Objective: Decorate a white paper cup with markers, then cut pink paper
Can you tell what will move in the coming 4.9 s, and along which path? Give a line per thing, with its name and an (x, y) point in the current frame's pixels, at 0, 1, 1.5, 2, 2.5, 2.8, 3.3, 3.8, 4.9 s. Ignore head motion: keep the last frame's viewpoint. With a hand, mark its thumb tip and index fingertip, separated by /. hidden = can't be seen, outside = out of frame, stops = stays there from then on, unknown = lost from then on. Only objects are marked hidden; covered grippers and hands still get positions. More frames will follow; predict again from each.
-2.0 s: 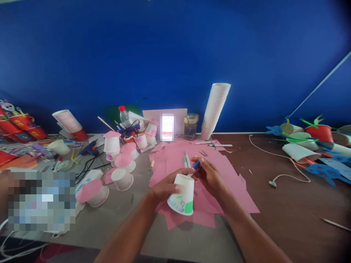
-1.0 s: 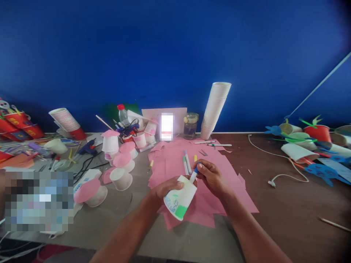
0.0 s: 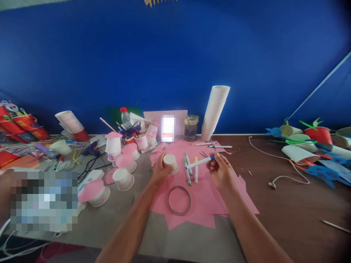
white marker with blue end: (200, 163) (192, 172) (193, 172) (195, 174) (184, 175) (182, 177) (202, 170) (210, 172) (201, 176)
blue marker cap: (213, 157) (197, 167) (198, 166) (226, 157) (213, 160) (205, 162) (193, 165) (193, 165) hidden
left hand: (173, 165)/(168, 153) (191, 174)/(194, 179) (192, 175)/(191, 180) (191, 175)/(194, 185) (187, 170)/(187, 175) (187, 167)/(186, 173) (165, 159)/(161, 154) (170, 172)/(169, 155) (181, 174)/(178, 165)
right hand: (216, 153)/(213, 157) (199, 160)/(197, 167) (199, 159)/(198, 167) (230, 147)/(226, 156) (193, 169)/(188, 161) (190, 172)/(181, 161) (199, 167)/(199, 162) (203, 167)/(200, 163) (190, 171)/(187, 172)

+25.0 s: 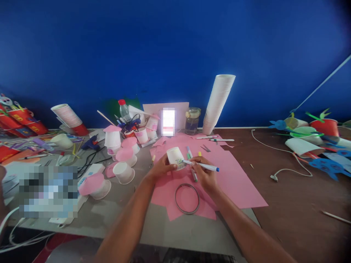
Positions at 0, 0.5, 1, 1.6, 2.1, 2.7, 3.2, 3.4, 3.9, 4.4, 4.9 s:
white paper cup with green print: (176, 158) (176, 158) (175, 157) (169, 151) (165, 152) (169, 155) stops
white marker with blue end: (203, 166) (203, 166) (208, 166) (200, 167) (200, 165) (199, 164) (194, 166) stops
left hand: (179, 166)/(178, 156) (179, 166)/(178, 157) (176, 164)/(177, 155) (167, 156)/(171, 150) (164, 157)/(166, 149) (168, 160)/(169, 148) (169, 160)/(168, 147) (169, 160)/(163, 144) stops
right hand: (193, 162)/(190, 163) (192, 162)/(190, 164) (200, 158)/(196, 152) (194, 164)/(193, 154) (194, 164)/(193, 154) (195, 161)/(192, 152) (192, 166)/(189, 157) (191, 169)/(187, 158) (193, 169)/(187, 159) (192, 168)/(188, 159) (195, 167)/(189, 157)

